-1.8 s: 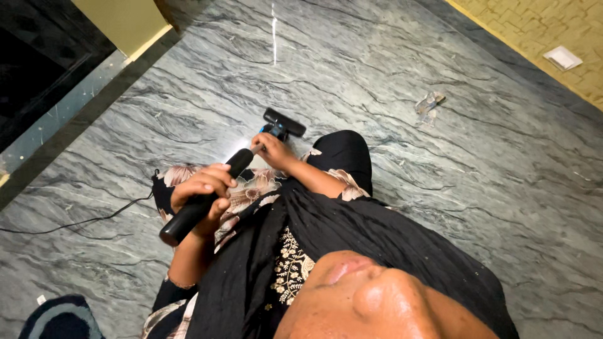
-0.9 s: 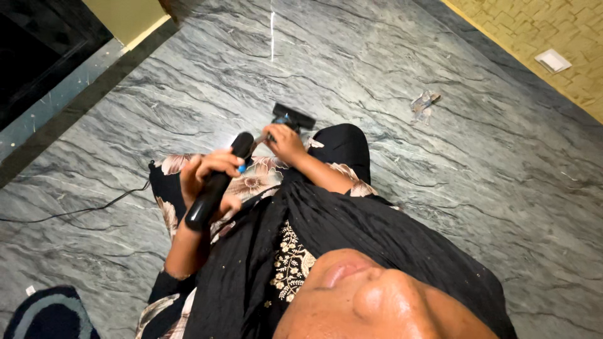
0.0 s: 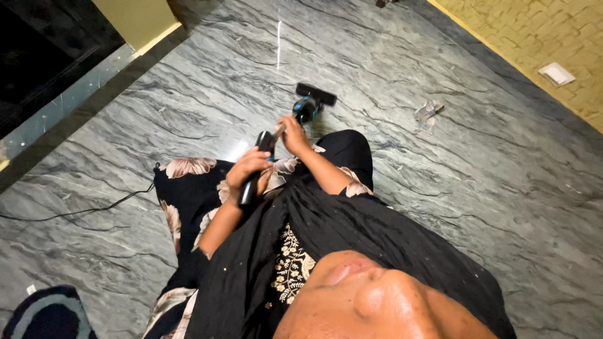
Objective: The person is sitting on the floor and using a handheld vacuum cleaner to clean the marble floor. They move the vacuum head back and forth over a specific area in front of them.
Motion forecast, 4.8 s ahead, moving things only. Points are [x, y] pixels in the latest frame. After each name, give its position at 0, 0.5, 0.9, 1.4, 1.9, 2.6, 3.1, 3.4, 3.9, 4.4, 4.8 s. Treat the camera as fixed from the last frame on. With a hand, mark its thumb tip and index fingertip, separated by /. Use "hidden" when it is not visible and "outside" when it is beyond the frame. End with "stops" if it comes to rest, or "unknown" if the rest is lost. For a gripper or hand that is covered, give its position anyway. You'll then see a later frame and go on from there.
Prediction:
black and blue stick vacuum cleaner: [277, 135] [272, 139] [260, 183] [269, 166] [261, 108] [249, 179] [265, 158] [285, 132] [277, 132] [261, 162] [276, 143]
left hand: [269, 167]/[266, 164] [265, 170]/[258, 165] [245, 268]/[241, 242] [266, 227]/[252, 216] [258, 147]/[247, 143] [189, 282]/[207, 227] [244, 217]/[237, 201] [281, 175]/[269, 168] [270, 189]/[258, 167] [235, 215]/[220, 209] [264, 182]/[257, 180]
right hand: [279, 128]/[280, 122] [280, 139]/[279, 128] [261, 174]/[259, 171] [266, 160]/[264, 155] [275, 150]/[277, 119] [259, 178]/[250, 166] [270, 152]/[265, 142] [287, 134]/[291, 113] [284, 137]/[280, 124] [265, 162]/[263, 153] [278, 140]/[274, 129]

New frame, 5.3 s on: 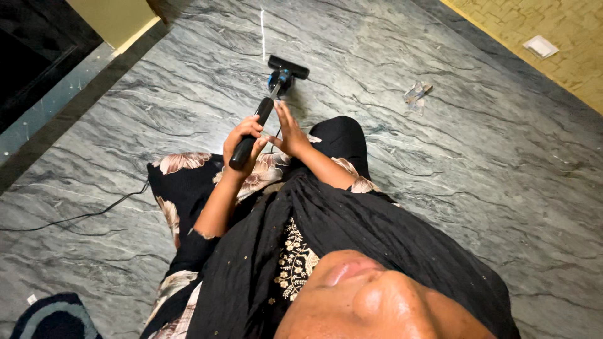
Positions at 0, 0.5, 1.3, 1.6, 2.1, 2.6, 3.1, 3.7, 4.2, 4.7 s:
black and blue stick vacuum cleaner: [270, 99] [237, 171] [275, 124] [262, 142] [245, 165] [276, 131] [246, 179] [255, 135] [261, 128] [249, 161]
left hand: [267, 139]/[257, 134] [208, 232]/[194, 230] [259, 163]/[253, 155] [247, 190]/[237, 172] [222, 231]/[211, 212] [277, 175]/[275, 161] [217, 233]/[209, 214] [230, 169]/[224, 167] [246, 156]/[238, 154] [252, 217]/[238, 213]
right hand: [269, 141]/[278, 104] [251, 167]/[243, 160] [275, 127]/[274, 108] [270, 142]/[264, 131] [250, 163]/[246, 153] [268, 119]/[272, 105] [241, 175]/[250, 169] [262, 133]/[261, 120] [268, 131]/[269, 115] [252, 157]/[251, 148]

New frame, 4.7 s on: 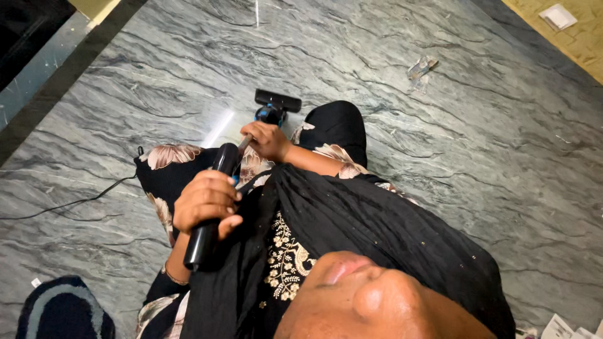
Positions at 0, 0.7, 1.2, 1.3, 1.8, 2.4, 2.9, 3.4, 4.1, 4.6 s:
black and blue stick vacuum cleaner: [241, 148] [260, 109] [241, 165] [240, 164] [249, 129] [248, 137] [225, 155] [249, 123] [242, 124] [241, 136]
left hand: [245, 214]/[230, 210] [267, 171]/[262, 164] [213, 275]/[217, 245] [212, 270]/[212, 242] [248, 190]/[240, 182] [239, 209]/[232, 187] [162, 232]/[145, 202] [223, 175]/[214, 163] [222, 161]/[213, 159] [223, 199]/[211, 200]
right hand: [246, 141]/[245, 132] [260, 107]/[260, 94] [238, 162]/[240, 150] [236, 161]/[240, 148] [247, 123]/[248, 114] [251, 133]/[251, 125] [238, 152]/[234, 142] [262, 117]/[257, 105] [252, 125]/[253, 108] [250, 132]/[246, 119]

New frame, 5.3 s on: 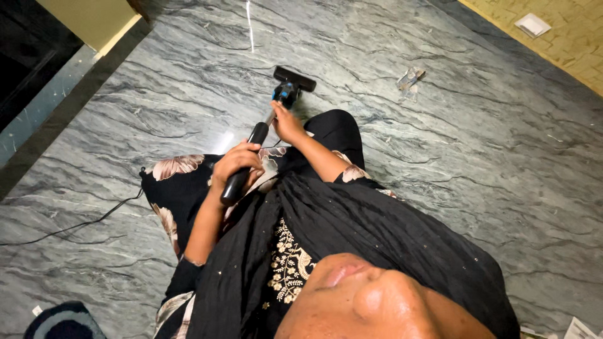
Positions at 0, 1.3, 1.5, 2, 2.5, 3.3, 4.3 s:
black and blue stick vacuum cleaner: [268, 121] [245, 138] [253, 130] [233, 161] [236, 151] [255, 134] [254, 132]
left hand: [262, 169]/[258, 167] [220, 186]/[215, 180] [236, 174]/[230, 170] [189, 210]/[187, 200] [190, 197]/[183, 191] [241, 177]/[234, 171] [252, 178]/[248, 172]
right hand: [274, 119]/[271, 100] [256, 132]/[252, 123] [266, 123]/[259, 114] [255, 154]/[248, 146] [257, 141]/[251, 131] [266, 133]/[264, 123] [258, 143]/[255, 107]

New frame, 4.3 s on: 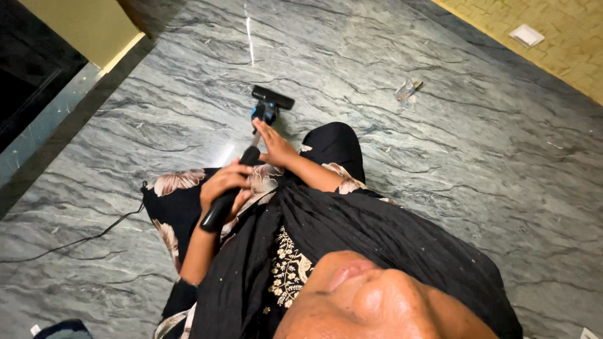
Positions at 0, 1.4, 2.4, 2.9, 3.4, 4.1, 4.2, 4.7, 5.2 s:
black and blue stick vacuum cleaner: [253, 145] [219, 169] [233, 154] [234, 175] [255, 138] [233, 172] [230, 182] [237, 174] [255, 135]
left hand: [252, 189]/[247, 184] [172, 220]/[166, 206] [209, 184]/[202, 169] [213, 225]/[201, 218] [252, 173]/[246, 172] [215, 215]/[211, 209] [213, 233]/[205, 226] [212, 224]/[204, 223] [248, 170]/[241, 171]
right hand: [258, 156]/[254, 121] [248, 169]/[237, 148] [250, 155]/[246, 141] [243, 172]/[241, 164] [261, 132]/[256, 123] [247, 166]/[239, 159] [244, 179]/[237, 171] [244, 169]/[244, 161] [262, 129]/[257, 119]

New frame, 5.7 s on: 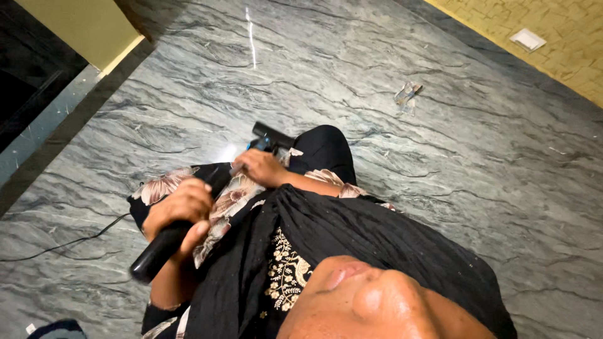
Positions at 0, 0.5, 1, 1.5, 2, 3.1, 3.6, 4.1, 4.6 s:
black and blue stick vacuum cleaner: [232, 170] [224, 185] [249, 142] [241, 155] [220, 185] [235, 163] [217, 179] [251, 135] [226, 188]
left hand: [208, 223]/[199, 219] [182, 246]/[169, 237] [239, 182]/[234, 175] [227, 199]/[222, 190] [184, 241]/[178, 236] [214, 196]/[205, 193] [171, 224]/[160, 215] [239, 166]/[233, 162] [205, 241]/[195, 237]
right hand: [238, 169]/[236, 163] [236, 181]/[233, 175] [253, 137]/[249, 126] [249, 151]/[246, 142] [236, 176]/[231, 170] [241, 162]/[244, 154] [227, 173]/[230, 168] [255, 130]/[256, 118] [237, 185]/[231, 178]

